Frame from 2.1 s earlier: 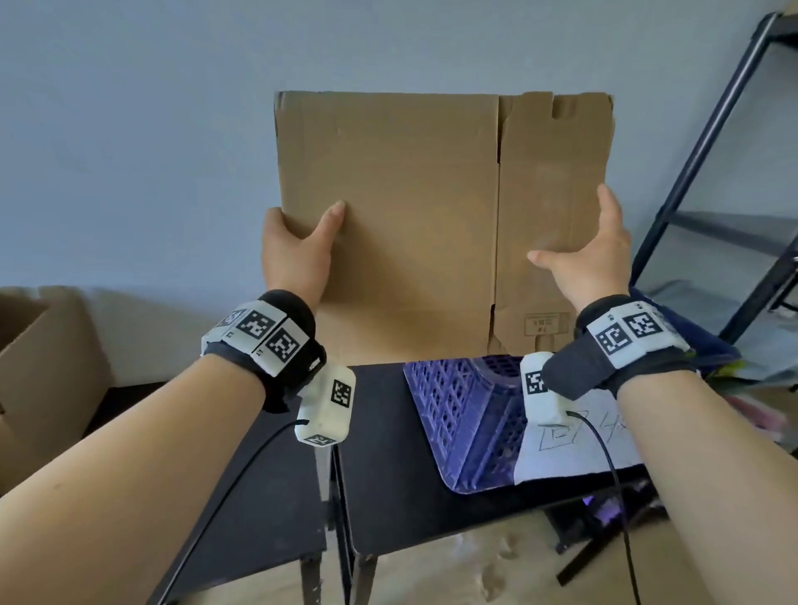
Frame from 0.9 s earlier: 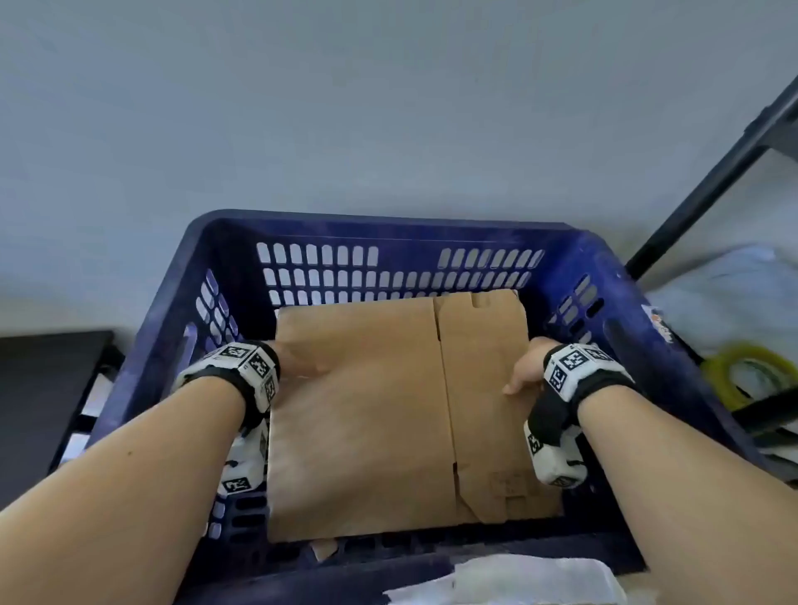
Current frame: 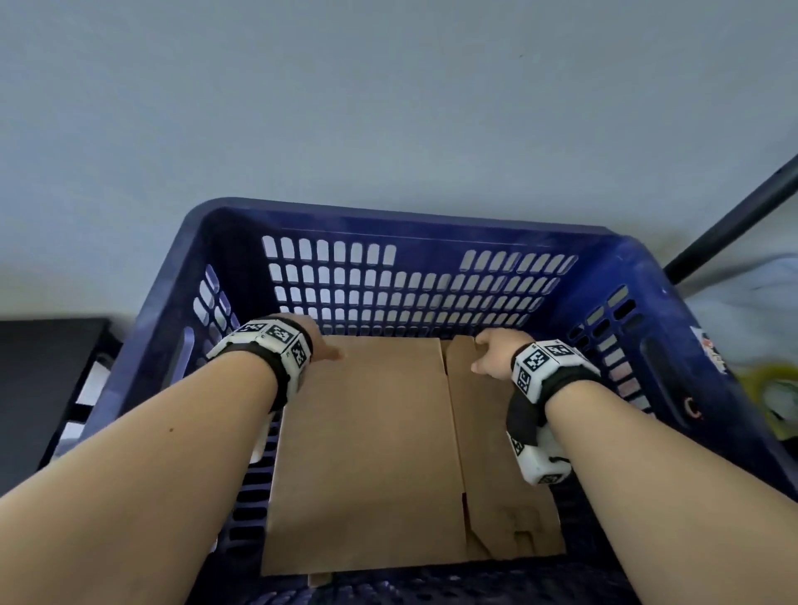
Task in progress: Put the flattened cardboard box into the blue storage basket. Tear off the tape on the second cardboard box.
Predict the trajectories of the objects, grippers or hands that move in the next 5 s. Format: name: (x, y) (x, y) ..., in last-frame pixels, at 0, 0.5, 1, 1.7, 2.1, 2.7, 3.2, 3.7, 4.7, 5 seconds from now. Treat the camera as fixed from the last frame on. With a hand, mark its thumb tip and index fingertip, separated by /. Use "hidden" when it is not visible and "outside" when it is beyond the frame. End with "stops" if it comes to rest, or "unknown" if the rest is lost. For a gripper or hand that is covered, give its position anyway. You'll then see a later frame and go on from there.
flattened cardboard box: (409, 452) (384, 393) stops
left hand: (347, 348)/(306, 338) (418, 223)/(412, 181) (211, 205)/(191, 98) unknown
right hand: (473, 365)/(480, 336) (494, 270)/(481, 249) (314, 245)/(291, 190) outside outside outside outside outside outside outside

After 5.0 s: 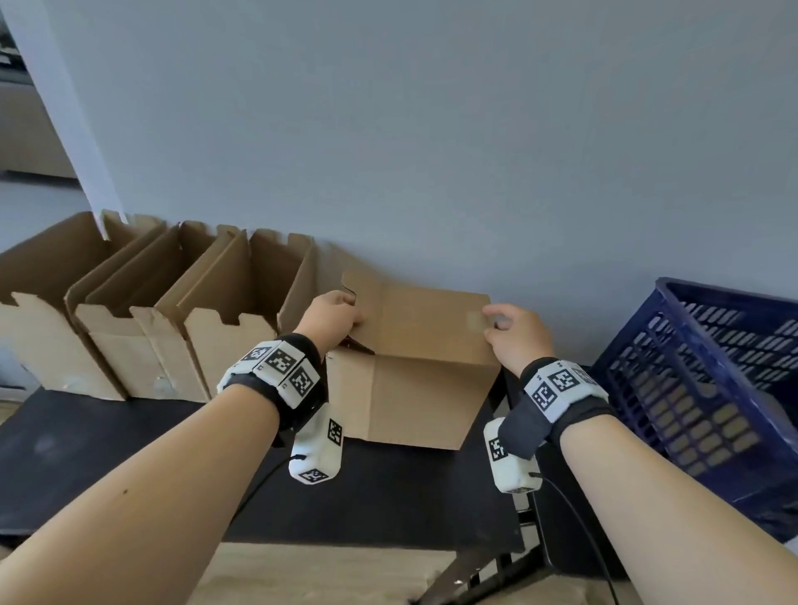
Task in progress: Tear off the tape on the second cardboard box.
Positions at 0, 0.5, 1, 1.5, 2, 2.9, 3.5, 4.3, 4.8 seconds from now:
brown cardboard box with notched flaps: (411, 364) (427, 352) stops
strip of clear tape: (476, 321) (476, 321) (476, 321) (476, 321) (476, 321) (483, 306) (478, 311) (493, 323) (486, 318)
left hand: (362, 315)/(359, 301) (424, 280)/(428, 254) (455, 304)/(448, 282) (455, 305)/(448, 283) (455, 306)/(444, 285) (455, 305)/(446, 285) (455, 304)/(445, 283) (455, 302)/(445, 282) (451, 295)/(441, 278)
right hand: (492, 330)/(481, 310) (483, 311)/(474, 305) (473, 312)/(465, 306) (476, 312)/(461, 303) (476, 315)/(462, 304) (485, 286)/(488, 295) (471, 293)/(476, 297) (501, 320)/(504, 312) (502, 311)/(486, 307)

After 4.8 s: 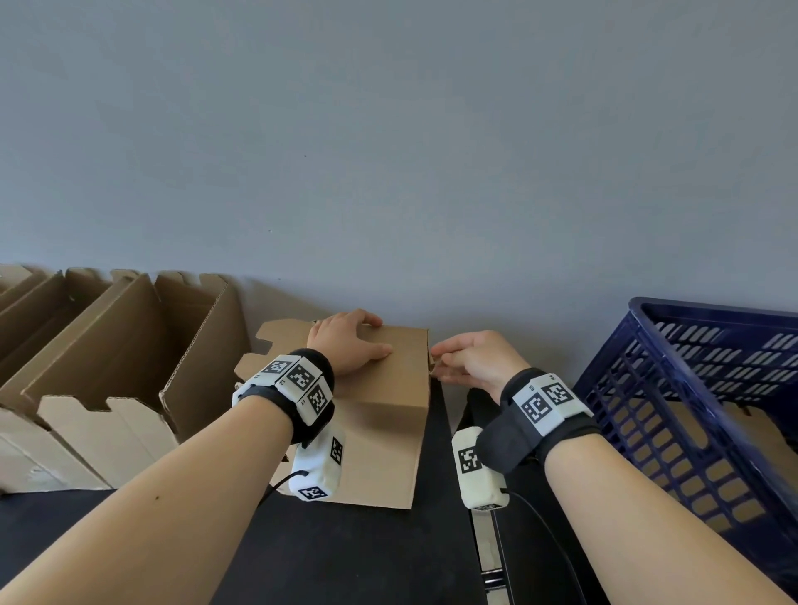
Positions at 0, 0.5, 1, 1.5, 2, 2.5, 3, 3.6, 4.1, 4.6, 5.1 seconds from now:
brown cardboard box with notched flaps: (362, 409) (379, 397) (367, 396) (352, 398) (314, 400) (329, 399) (334, 408) (337, 410) (337, 393) (342, 399) (369, 394)
strip of clear tape: (433, 367) (415, 320) (398, 319) (377, 318) (349, 319) (354, 331) (345, 346) (329, 355) (347, 350) (371, 326) (412, 339)
left hand: (389, 342)/(379, 320) (419, 320)/(412, 277) (400, 324)/(390, 289) (382, 327)/(366, 285) (328, 335)/(320, 291) (315, 340)/(312, 307) (332, 384)/(313, 328) (337, 392)/(311, 327) (337, 381)/(319, 315) (365, 392)/(346, 321) (386, 406)/(375, 322)
right hand: (449, 361)/(430, 356) (419, 296)/(405, 282) (379, 300)/(387, 299) (354, 303)/(361, 305) (347, 307)/(350, 311) (355, 302)/(347, 312) (344, 331)/(348, 315) (318, 361)/(317, 354) (334, 339)/(331, 335) (357, 299)/(355, 296) (427, 316)/(412, 311)

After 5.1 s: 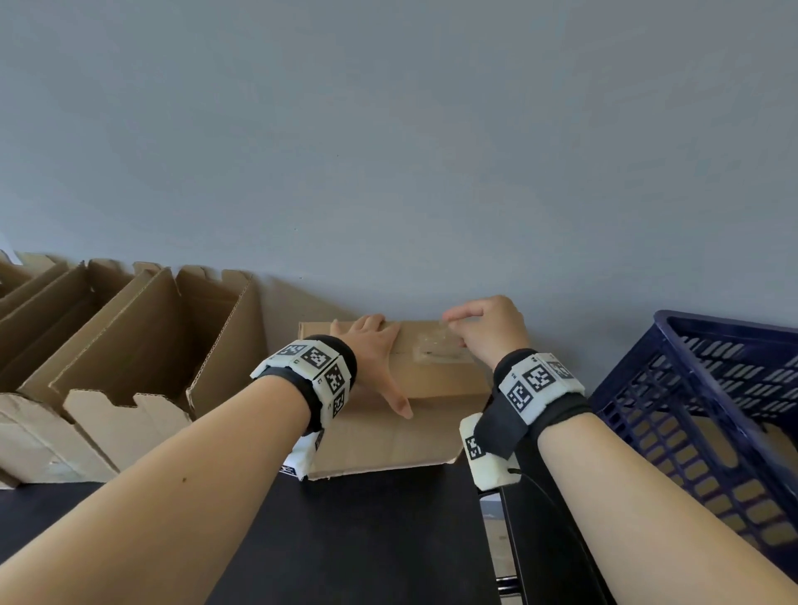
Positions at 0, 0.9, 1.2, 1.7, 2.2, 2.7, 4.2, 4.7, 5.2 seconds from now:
brown cardboard box with notched flaps: (393, 399) (383, 399) (381, 400) (387, 399) (381, 400) (382, 401) (387, 402) (355, 397) (380, 381)
strip of clear tape: (436, 344) (404, 355) (409, 348) (451, 345) (416, 349) (437, 344) (462, 332) (500, 317) (434, 313)
left hand: (412, 412)/(399, 326) (409, 412)/(398, 328) (409, 412)/(404, 328) (406, 411)/(406, 323) (402, 413)/(402, 323) (424, 420)/(415, 333) (451, 401)/(437, 298) (423, 377)/(416, 298) (378, 280)/(381, 270)
right hand: (455, 322)/(440, 317) (403, 365)/(403, 354) (417, 344)/(409, 347) (476, 331)/(465, 331) (409, 351)/(428, 356) (430, 337)/(435, 337) (458, 325)/(455, 329) (497, 312)/(503, 313) (427, 292)/(428, 300)

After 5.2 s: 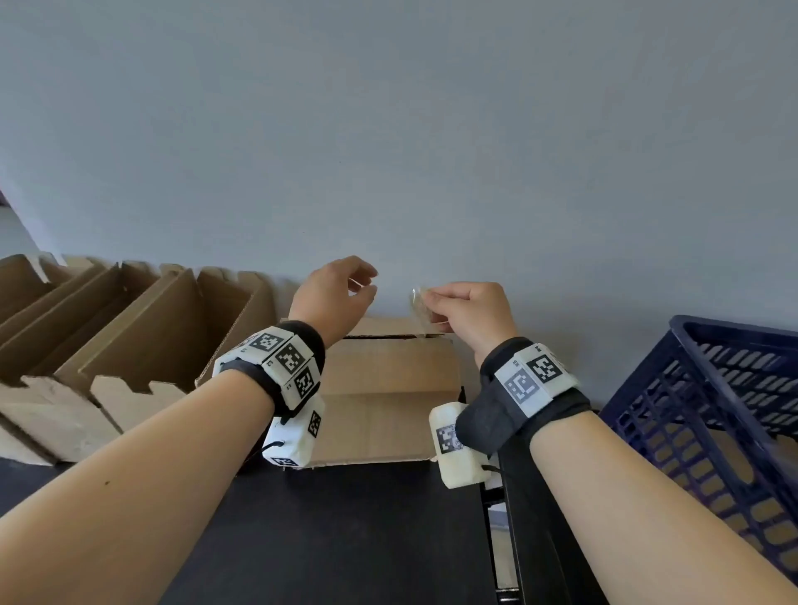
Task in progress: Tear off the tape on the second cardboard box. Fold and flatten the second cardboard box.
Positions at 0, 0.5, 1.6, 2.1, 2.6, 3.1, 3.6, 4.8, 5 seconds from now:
strip of clear tape: (421, 312) (209, 394) (151, 533) (155, 522) (162, 508) (149, 521) hidden hidden hidden
crumpled wad of tape: hidden hidden (176, 543) (184, 532) (189, 512) stops
left hand: (373, 281)/(377, 271) (172, 321)/(185, 318) (148, 521)/(161, 526) (142, 518)/(159, 517) (146, 545)/(167, 509) (168, 473)/(155, 483) (242, 360)/(255, 364) (346, 364)/(316, 340) (335, 363)/(307, 365)
right hand: (419, 292)/(418, 299) (198, 379)/(213, 366) (170, 506)/(167, 509) (171, 491)/(156, 506) (198, 487)/(174, 502) (187, 477)/(169, 489) (296, 362)/(282, 374) (415, 335)/(444, 354) (442, 366)/(448, 347)

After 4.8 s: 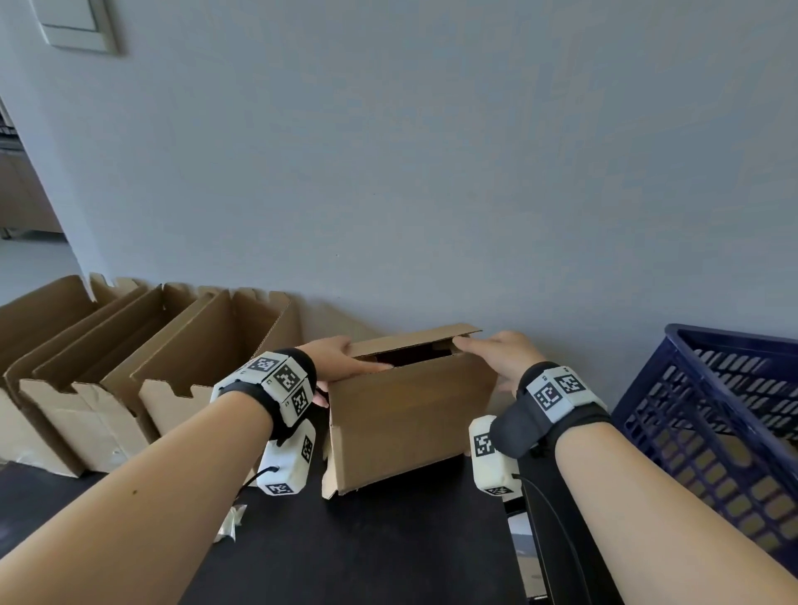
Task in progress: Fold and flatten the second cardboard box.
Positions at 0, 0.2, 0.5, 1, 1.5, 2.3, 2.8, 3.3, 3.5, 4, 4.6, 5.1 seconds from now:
brown cardboard box with notched flaps: (405, 409) (401, 402) (396, 396) (413, 373) (426, 371) (427, 354) (438, 373) (430, 395) (419, 408) (408, 467) (396, 484) (395, 493)
left hand: (388, 365)/(355, 347) (376, 366)/(348, 369) (366, 334)/(346, 361) (383, 312)/(357, 340) (387, 311)/(361, 338) (386, 351)/(337, 323) (358, 359)/(348, 314) (350, 381)/(338, 372) (351, 389)/(343, 374) (400, 441)/(394, 415) (392, 439)/(383, 414) (380, 440)/(367, 421)
right hand: (448, 339)/(470, 358) (472, 367)/(477, 349) (476, 372)/(466, 346) (480, 389)/(494, 361) (512, 366)/(512, 375) (516, 368)/(515, 355) (546, 369)/(536, 382) (551, 377)/(541, 381) (537, 400)/(514, 397) (497, 466)/(456, 445) (435, 463)/(418, 430) (430, 472)/(414, 440)

